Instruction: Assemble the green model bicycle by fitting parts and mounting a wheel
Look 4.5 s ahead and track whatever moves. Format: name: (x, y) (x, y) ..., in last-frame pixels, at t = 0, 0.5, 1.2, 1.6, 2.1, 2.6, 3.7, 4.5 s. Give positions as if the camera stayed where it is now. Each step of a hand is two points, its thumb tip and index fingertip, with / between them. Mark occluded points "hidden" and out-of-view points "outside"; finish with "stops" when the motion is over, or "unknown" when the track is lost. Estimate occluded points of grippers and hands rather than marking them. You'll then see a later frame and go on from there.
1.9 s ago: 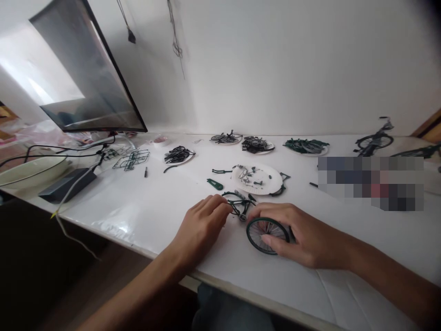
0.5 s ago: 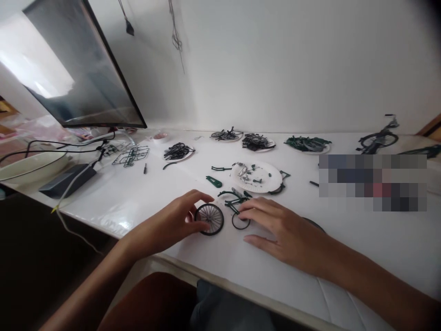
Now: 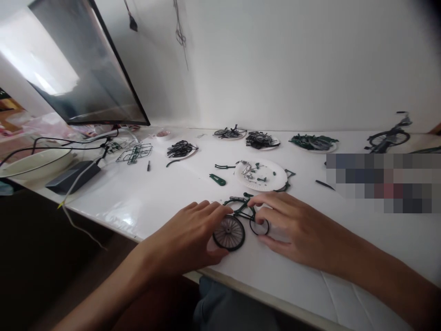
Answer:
spoked model bicycle wheel: (229, 233) (233, 225) (239, 224) (241, 226) (245, 227) (245, 224) (244, 226) (241, 225)
green model bicycle frame: (243, 210) (245, 208) (249, 211) (249, 209) (252, 211) (252, 211) stops
left hand: (221, 247)/(233, 214) (230, 238)/(235, 211) (239, 243)/(246, 208) (249, 249)/(250, 212) (250, 250)/(250, 214) (248, 245)/(245, 211) (252, 242)/(254, 210) (250, 240)/(251, 214)
right hand: (261, 231)/(259, 227) (260, 224)/(260, 232) (261, 224)/(260, 232) (259, 224)/(258, 231) (257, 224)/(254, 228) (262, 223)/(265, 231) (251, 219)/(248, 227) (255, 229)/(242, 230)

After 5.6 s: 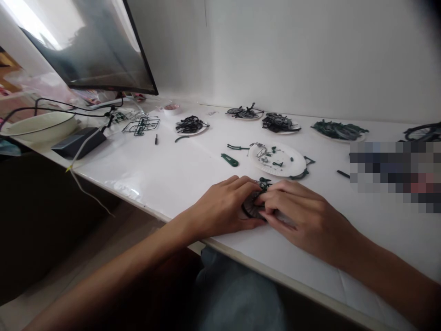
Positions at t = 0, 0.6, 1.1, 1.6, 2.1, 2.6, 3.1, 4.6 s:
spoked model bicycle wheel: (255, 205) (256, 207) (256, 207) (256, 206) (261, 204) (257, 201) (256, 193) (257, 191)
left hand: (266, 221)/(266, 195) (266, 222)/(266, 194) (265, 221)/(265, 194) (270, 224)/(264, 193) (271, 220)/(263, 192) (268, 220)/(262, 190) (260, 209)/(259, 182) (259, 207)/(266, 187)
right hand: (269, 208)/(266, 215) (275, 213)/(264, 213) (276, 215)/(263, 218) (275, 215)/(268, 218) (276, 199)/(268, 194) (273, 200)/(265, 191) (275, 200)/(262, 184) (275, 204)/(269, 196)

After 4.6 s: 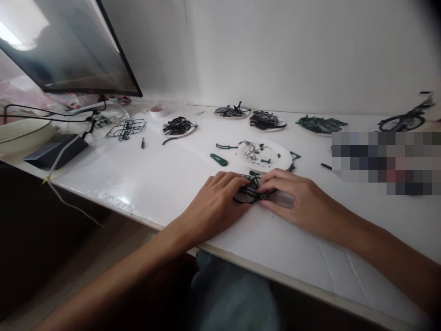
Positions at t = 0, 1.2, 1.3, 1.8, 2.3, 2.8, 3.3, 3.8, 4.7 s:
green chain guard: (219, 160) (219, 160) (219, 160) (219, 160) (227, 157) (256, 181) (257, 188) (259, 194) (262, 194)
left hand: (248, 205)/(253, 184) (245, 203)/(254, 186) (245, 203)/(255, 186) (211, 170)/(216, 160) (221, 159)/(230, 152) (246, 180)/(259, 179) (249, 191)/(255, 179) (245, 209)/(255, 178) (247, 203)/(256, 194)
right hand: (263, 200)/(257, 193) (302, 152)/(297, 153) (305, 150)/(299, 151) (289, 163)/(281, 164) (284, 166)/(278, 165) (263, 185)/(258, 172) (264, 191)/(258, 183) (261, 193)/(257, 189) (261, 195)/(258, 193)

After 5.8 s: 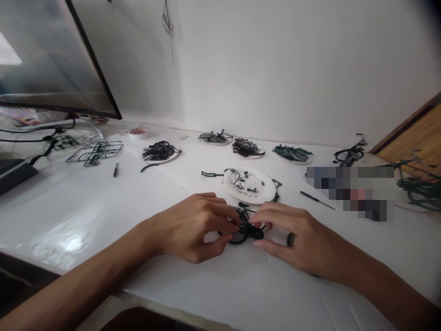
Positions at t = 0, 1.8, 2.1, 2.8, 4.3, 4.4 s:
left hand: (227, 239)/(241, 242) (230, 248)/(243, 248) (231, 246)/(241, 246) stops
right hand: (258, 239)/(252, 226) (246, 188)/(244, 195) (250, 191)/(247, 198) (255, 226)/(254, 232) (260, 234)/(254, 248) (261, 235)/(251, 245)

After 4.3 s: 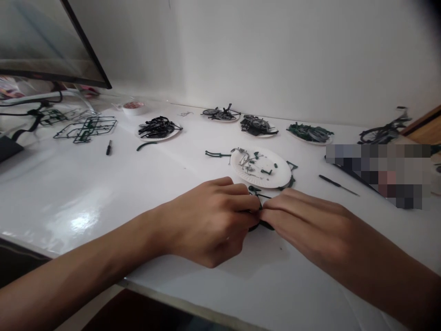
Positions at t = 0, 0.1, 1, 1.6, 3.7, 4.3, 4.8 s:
green model bicycle frame: (262, 200) (262, 201) (270, 206) (270, 206) (269, 206) (274, 207) (269, 205)
thin black screwdriver: (338, 185) (338, 185) (338, 185) (338, 185) (338, 185) (338, 185) (292, 198)
left hand: (243, 232)/(250, 234) (243, 231)/(248, 235) (246, 230)/(255, 236) (244, 230)/(252, 236) (245, 229)/(253, 236) (247, 231)/(259, 236) unknown

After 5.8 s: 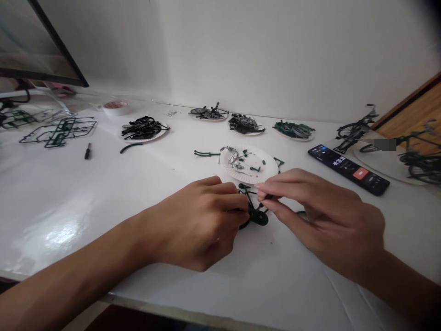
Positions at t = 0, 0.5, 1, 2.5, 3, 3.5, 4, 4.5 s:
right hand: (273, 204)/(262, 188) (267, 199)/(257, 192) (267, 203)/(256, 197) (260, 200)/(260, 193) (261, 201)/(260, 205) (260, 197)/(262, 195) (265, 196)/(261, 200) (255, 200)/(267, 203)

